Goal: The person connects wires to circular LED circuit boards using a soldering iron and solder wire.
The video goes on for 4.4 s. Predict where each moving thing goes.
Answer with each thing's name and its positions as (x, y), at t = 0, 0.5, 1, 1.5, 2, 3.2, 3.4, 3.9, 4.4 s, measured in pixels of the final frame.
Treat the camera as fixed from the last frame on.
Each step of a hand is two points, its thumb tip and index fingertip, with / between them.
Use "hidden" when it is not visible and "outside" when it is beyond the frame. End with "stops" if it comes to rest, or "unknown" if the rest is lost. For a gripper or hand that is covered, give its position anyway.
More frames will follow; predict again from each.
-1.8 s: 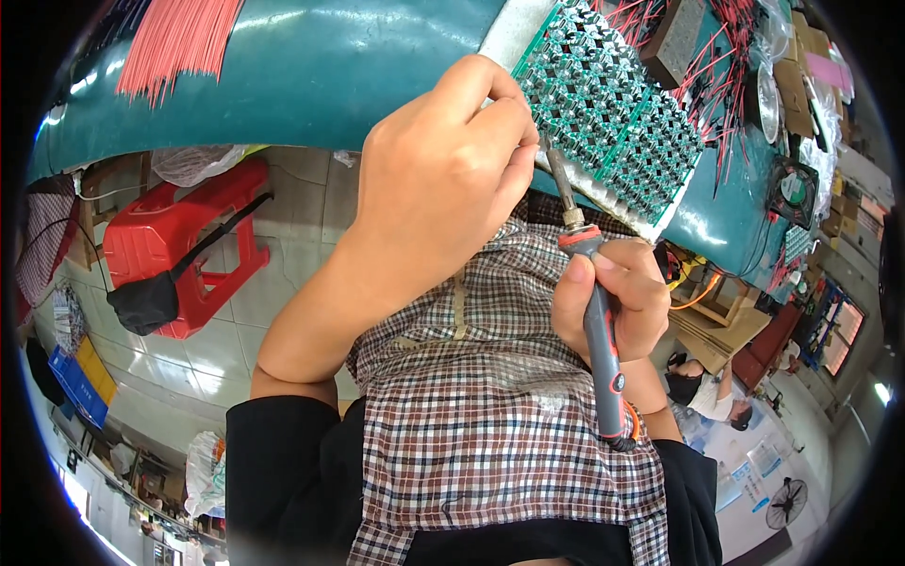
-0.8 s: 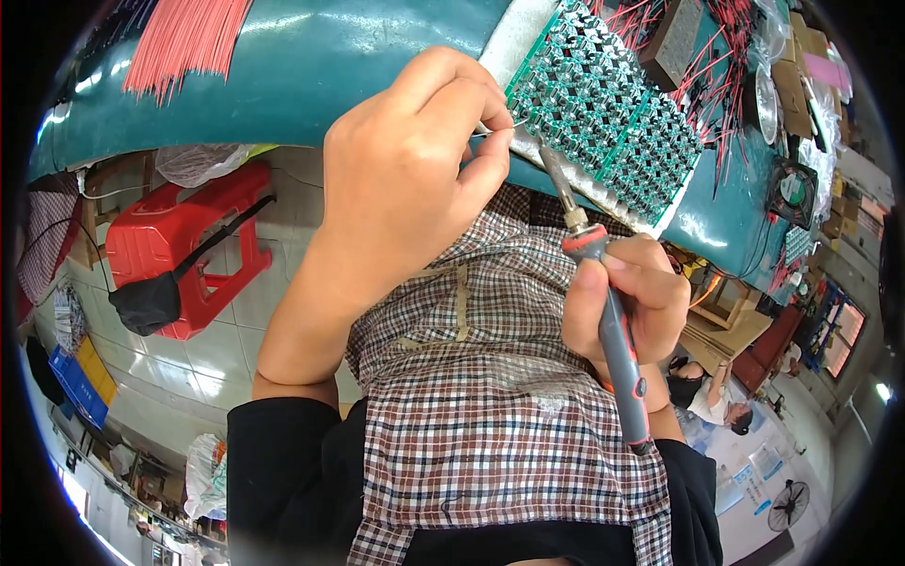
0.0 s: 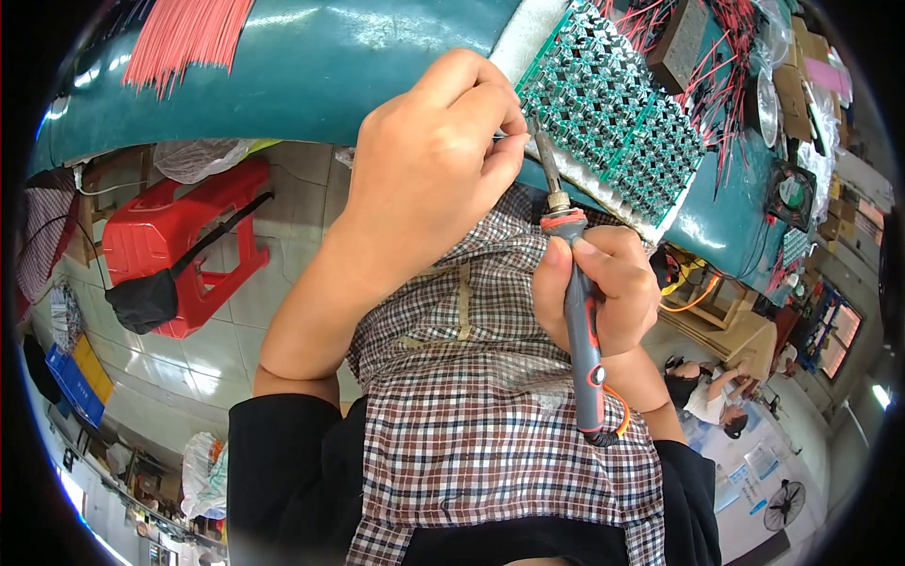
gray and red soldering iron: (575, 275) (633, 278) (618, 257) (593, 259) (615, 265) (638, 260) (641, 242) (619, 241) (617, 255)
thin silver solder wire: (513, 136) (546, 108) hidden hidden hidden (536, 99) (555, 88) (554, 89) hidden
left hand: (505, 135)/(503, 127) (509, 107)/(514, 98) (515, 110)/(520, 103) (509, 111)/(516, 103) (519, 113)/(520, 101) (504, 96)/(515, 83) (515, 88)/(526, 77) (522, 89)/(527, 80) (523, 99)/(522, 93)
right hand: (532, 241)/(581, 246) (599, 244)/(651, 252) (580, 220)/(623, 229) (552, 221)/(599, 228) (576, 229)/(632, 235) (605, 229)/(650, 239) (609, 212)/(654, 221) (584, 201)/(628, 211) (581, 220)/(628, 225)

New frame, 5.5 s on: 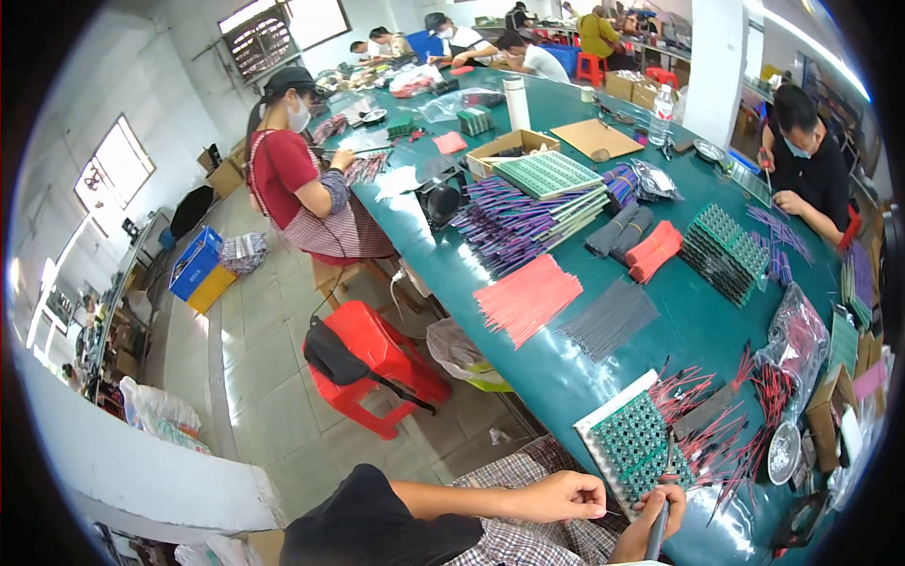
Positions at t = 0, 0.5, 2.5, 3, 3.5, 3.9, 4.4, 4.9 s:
gray and red soldering iron: (663, 507) (664, 496) (645, 529) (637, 540) (673, 514) (673, 510) (678, 485) (647, 489)
thin silver solder wire: (614, 514) (615, 500) hidden hidden (599, 507) (605, 494) (614, 477) (630, 417)
right hand: (653, 490)/(659, 485) (622, 500)/(663, 485) (598, 527)/(639, 519) (585, 540)/(625, 532) (624, 513)/(675, 502) (628, 508)/(674, 496) (628, 492)/(670, 473) (619, 490)/(643, 472)

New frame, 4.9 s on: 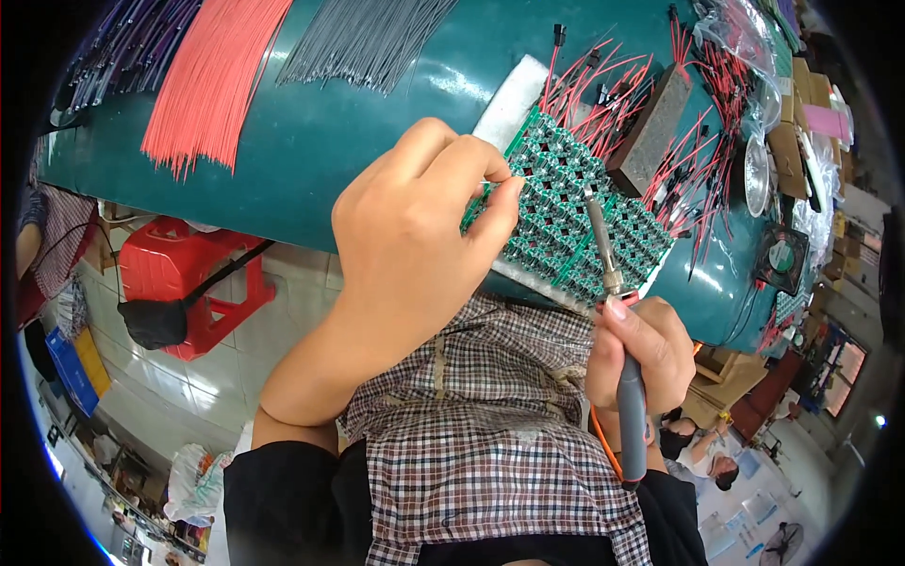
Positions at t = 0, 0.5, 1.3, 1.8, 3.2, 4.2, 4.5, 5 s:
gray and red soldering iron: (625, 337) (599, 320) (571, 314) (605, 327) (576, 285) (600, 313) (609, 317) (619, 313)
thin silver solder wire: (529, 177) (526, 180) (530, 178) (530, 178) hidden (532, 184) (532, 186) (518, 153)
left hand: (500, 187)/(489, 185) (501, 187)/(495, 187) (505, 188)/(494, 190) (504, 184)/(498, 180) (522, 161)/(518, 157) (506, 189)/(507, 182) (499, 190)/(503, 182) (494, 160)/(487, 152)
right hand: (573, 338)/(607, 303) (565, 301)/(613, 307) (538, 292)/(578, 294) (568, 305)/(616, 314) (540, 259)/(580, 255) (570, 289)/(609, 298) (580, 291)/(621, 302) (591, 292)/(636, 303)

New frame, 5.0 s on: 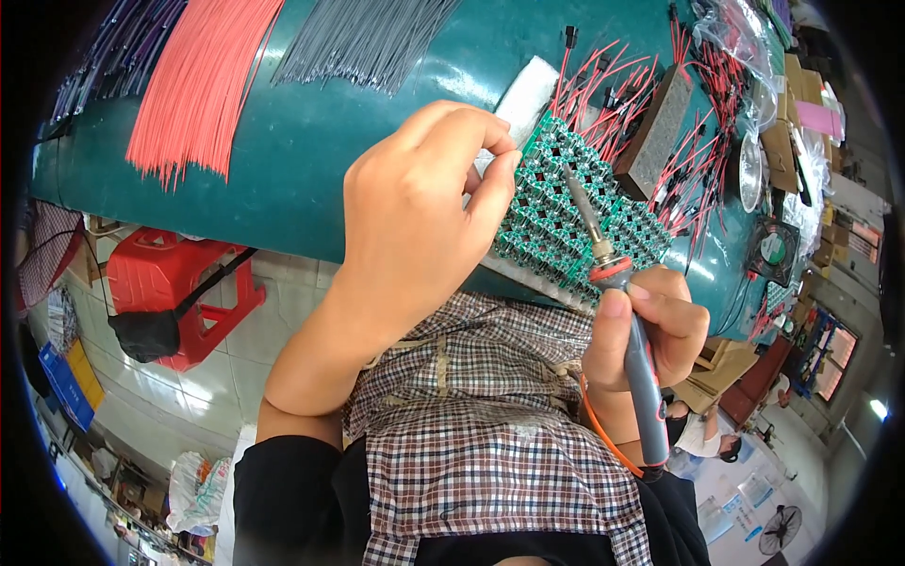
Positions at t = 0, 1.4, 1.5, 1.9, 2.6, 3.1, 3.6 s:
gray and red soldering iron: (625, 311) (573, 336) (568, 335) (610, 345) (600, 282) (579, 275) (605, 313)
thin silver solder wire: (526, 156) (524, 205) (524, 206) (522, 204) (538, 140) (541, 141) (522, 156)
left hand: (501, 162)/(496, 154) (498, 210)/(498, 205) (497, 210)/(498, 204) (492, 205)/(492, 199) (511, 147)/(506, 139) (513, 146)/(512, 137) (493, 158)/(486, 156)
right hand: (598, 292)/(642, 302) (540, 311)/(579, 318) (538, 309)/(574, 316) (569, 325)/(617, 332) (562, 250)/(608, 259) (542, 247)/(584, 251) (571, 289)/(620, 297)

